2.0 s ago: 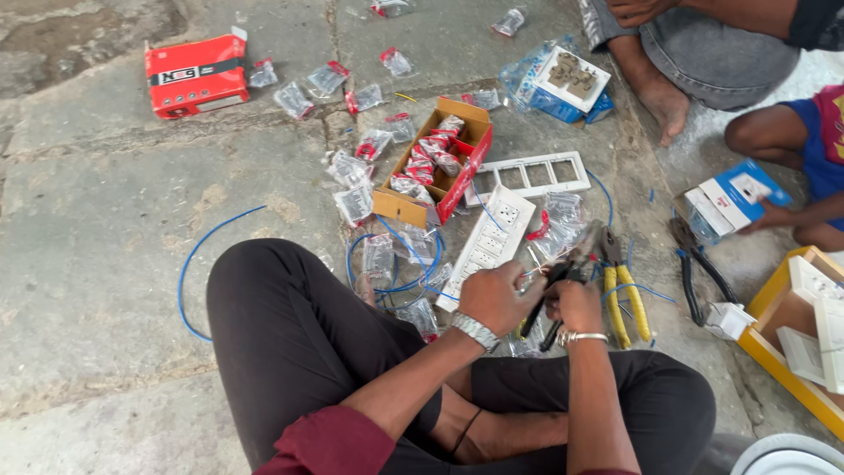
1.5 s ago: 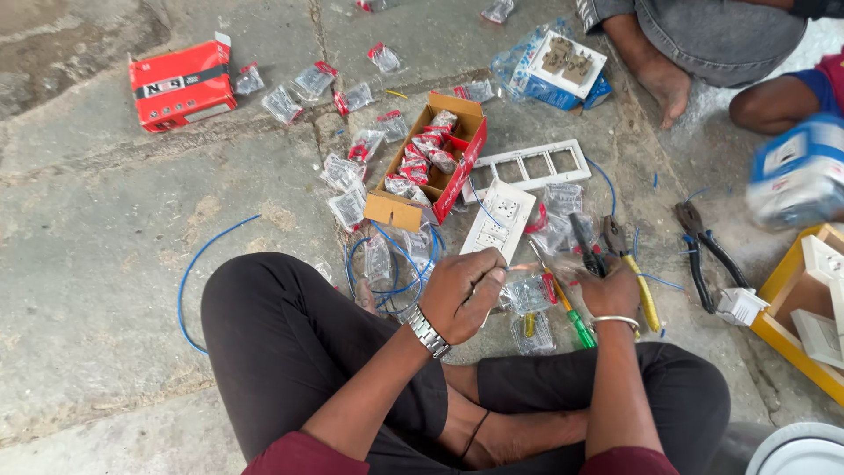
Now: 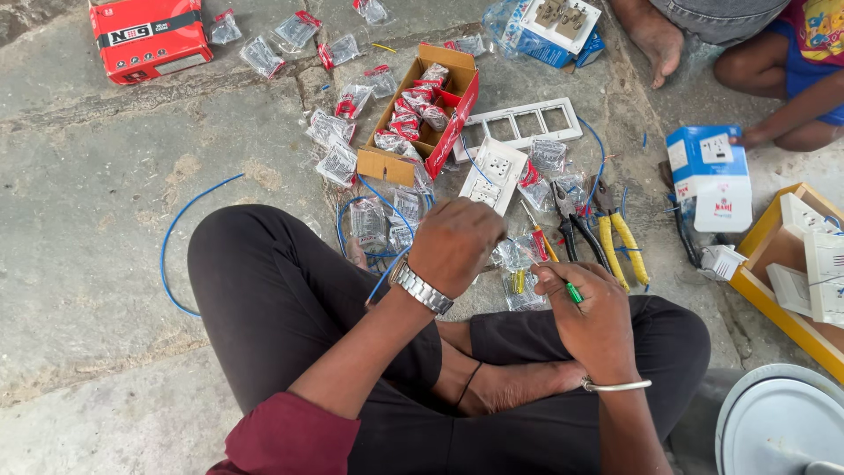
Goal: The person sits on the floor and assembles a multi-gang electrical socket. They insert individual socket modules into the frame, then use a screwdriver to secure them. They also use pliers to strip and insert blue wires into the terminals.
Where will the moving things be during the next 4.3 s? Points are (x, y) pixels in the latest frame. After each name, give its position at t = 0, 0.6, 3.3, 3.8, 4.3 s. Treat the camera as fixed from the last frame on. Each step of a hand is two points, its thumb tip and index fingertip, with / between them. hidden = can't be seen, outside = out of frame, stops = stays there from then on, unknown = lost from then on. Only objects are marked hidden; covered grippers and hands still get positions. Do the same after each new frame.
long blue wire: (167, 236) (167, 236) (167, 236) (186, 242) (94, 276)
blue wire with stripped end: (401, 218) (395, 219) outside stops
left hand: (492, 236)/(496, 232) (472, 244)/(478, 247) (219, 333)/(217, 334) (211, 271)/(201, 264) (70, 341)/(84, 308)
right hand: (545, 276)/(538, 267) (559, 290)/(556, 281) unknown

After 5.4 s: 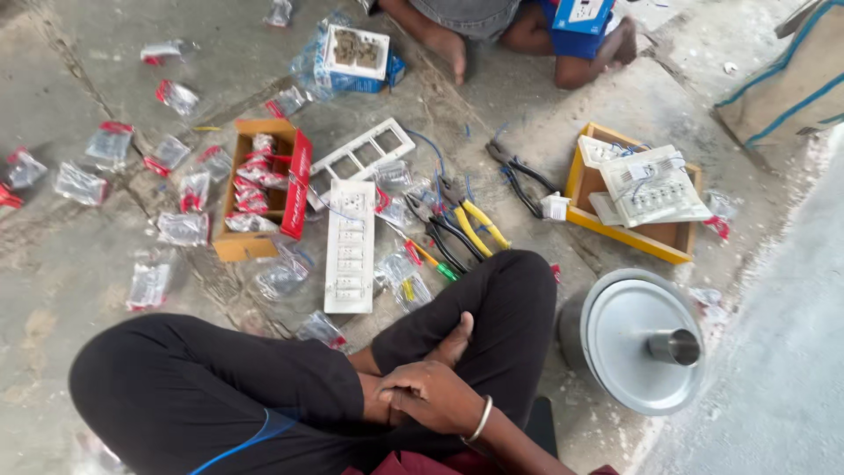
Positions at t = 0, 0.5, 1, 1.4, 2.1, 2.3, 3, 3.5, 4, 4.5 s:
black-handled pliers: (442, 230) (442, 230) (442, 230) (442, 230) (442, 230) (442, 230) (442, 230) (442, 230) (442, 230) (423, 228)
long blue wire: hidden outside outside outside outside (197, 462) (294, 402) (287, 393) (279, 393) (283, 385)
right hand: (391, 398)/(384, 393) (297, 455)/(275, 413) (308, 396)/(291, 394) (314, 421)/(302, 416) (338, 413)/(333, 399) (345, 408)/(343, 393) (359, 244)/(359, 240) (346, 230)/(347, 226) (346, 234)/(347, 229) (418, 266)/(437, 225)

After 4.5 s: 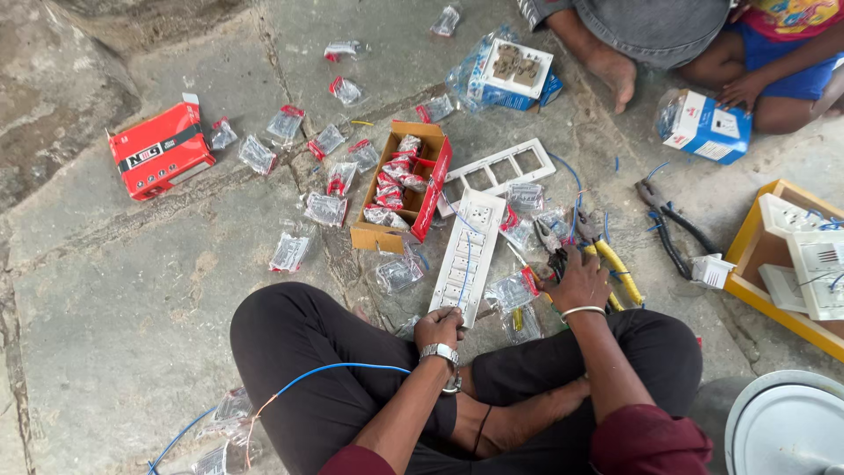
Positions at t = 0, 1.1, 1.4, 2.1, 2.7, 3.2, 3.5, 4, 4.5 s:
black-handled pliers: (555, 252) (479, 288) (480, 277) (479, 271) (488, 266) (490, 261) (494, 258) (537, 290) (517, 281)
long blue wire: (389, 368) (359, 349) (358, 348) (359, 334) (395, 289) (407, 291) (405, 293) (428, 257) (423, 258)
left hand: (461, 315)/(461, 314) (443, 244)/(440, 242) (443, 241)/(440, 240) (457, 257)/(453, 256) (504, 292)/(469, 274) (507, 283)/(472, 280) (510, 286)/(468, 282) (455, 243)/(464, 245) (447, 236)/(457, 235)
right hand: (540, 289)/(571, 252) (483, 320)/(472, 299) (488, 313)/(484, 287) (499, 304)/(493, 268) (502, 286)/(505, 275) (505, 280)/(504, 271) (506, 278)/(503, 264) (521, 279)/(520, 275) (509, 304)/(495, 281)

